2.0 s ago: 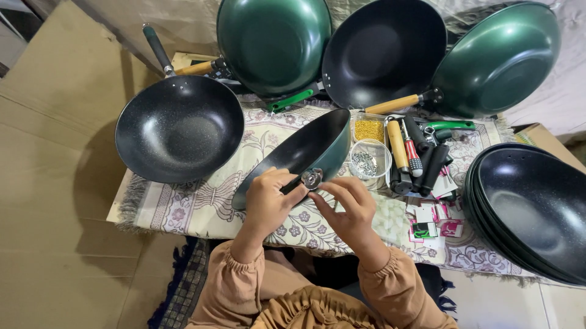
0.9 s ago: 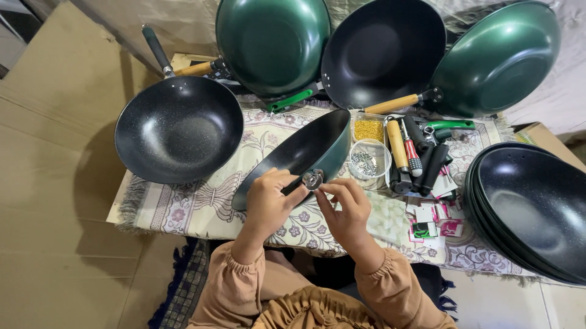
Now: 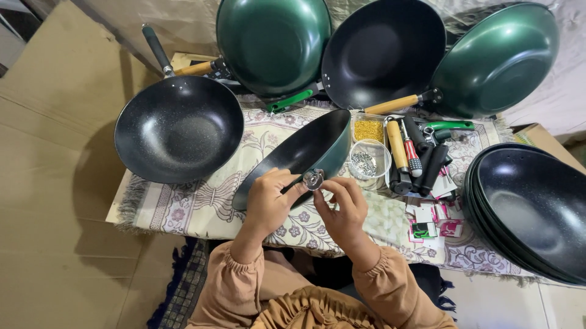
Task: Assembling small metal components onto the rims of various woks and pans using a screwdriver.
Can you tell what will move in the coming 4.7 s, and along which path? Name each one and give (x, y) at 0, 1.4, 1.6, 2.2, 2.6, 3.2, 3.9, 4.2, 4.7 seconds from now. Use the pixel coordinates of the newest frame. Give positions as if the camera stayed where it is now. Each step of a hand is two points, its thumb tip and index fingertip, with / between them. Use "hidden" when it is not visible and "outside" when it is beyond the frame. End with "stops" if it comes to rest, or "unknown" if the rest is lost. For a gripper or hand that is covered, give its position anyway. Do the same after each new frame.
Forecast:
green wok with black interior and metal handle bracket: (299, 152) (299, 152) (299, 152) (301, 154) (299, 158) (298, 163) (295, 165) (293, 166) (287, 165)
left hand: (307, 179)/(307, 192) (310, 179)/(314, 184) (311, 178)/(315, 185) (313, 181)/(316, 185) (319, 186)/(320, 187) (329, 204)/(329, 199) (329, 218)/(329, 208) (328, 223)/(327, 209) (361, 174)/(361, 172)
right hand: (318, 185)/(319, 185) (319, 186)/(321, 184) (320, 185)/(322, 184) (323, 185)/(325, 184) (350, 165)/(343, 170) (353, 168)/(354, 178) (351, 187)/(352, 193) (347, 192)/(350, 197) (377, 165)/(377, 161)

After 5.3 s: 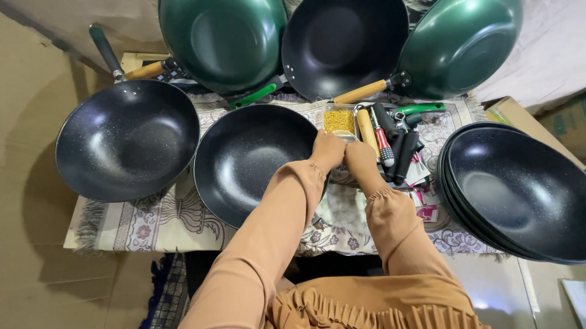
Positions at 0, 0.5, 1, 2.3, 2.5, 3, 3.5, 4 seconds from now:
left hand: (338, 146)/(340, 152) (340, 151)/(338, 154) (342, 150)/(342, 151) (295, 225)/(294, 213) (295, 225)/(294, 214) (295, 222)/(293, 213) (333, 166)/(332, 165) (340, 150)/(338, 152)
right hand: (348, 152)/(349, 154) (343, 148)/(349, 156) (348, 150)/(349, 151) (297, 222)/(296, 218) (297, 222)/(297, 218) (299, 218)/(298, 215) (338, 165)/(337, 161) (344, 155)/(347, 155)

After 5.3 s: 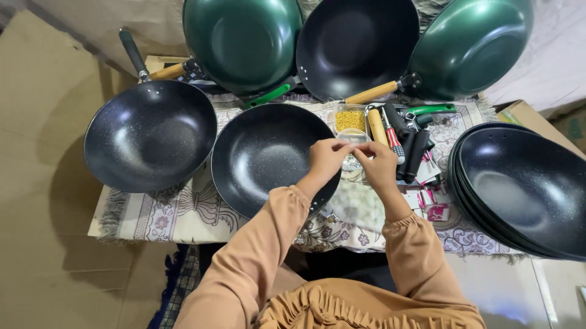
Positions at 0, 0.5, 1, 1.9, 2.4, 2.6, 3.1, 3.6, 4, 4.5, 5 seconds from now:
green wok with black interior and metal handle bracket: (275, 163) (275, 163) (275, 163) (278, 166) (288, 159) (293, 153) stops
small silver nut: (353, 147) (339, 164) (333, 168) hidden hidden (342, 164) (318, 177) (314, 180) (313, 184) stops
left hand: (352, 146)/(351, 144) (338, 159)/(335, 150) (334, 164)/(332, 153) (310, 221)/(310, 212) (322, 187)/(320, 179) (318, 179)/(317, 175) (317, 184)/(315, 180) (313, 190)/(312, 186) (312, 192)/(310, 189) stops
right hand: (353, 149)/(355, 146) (340, 166)/(341, 161) (334, 171)/(336, 163) (333, 183)/(336, 179) (363, 153)/(364, 148) (342, 166)/(347, 159) (321, 180)/(322, 174) (320, 182)/(316, 183) (319, 186)/(317, 183) stops

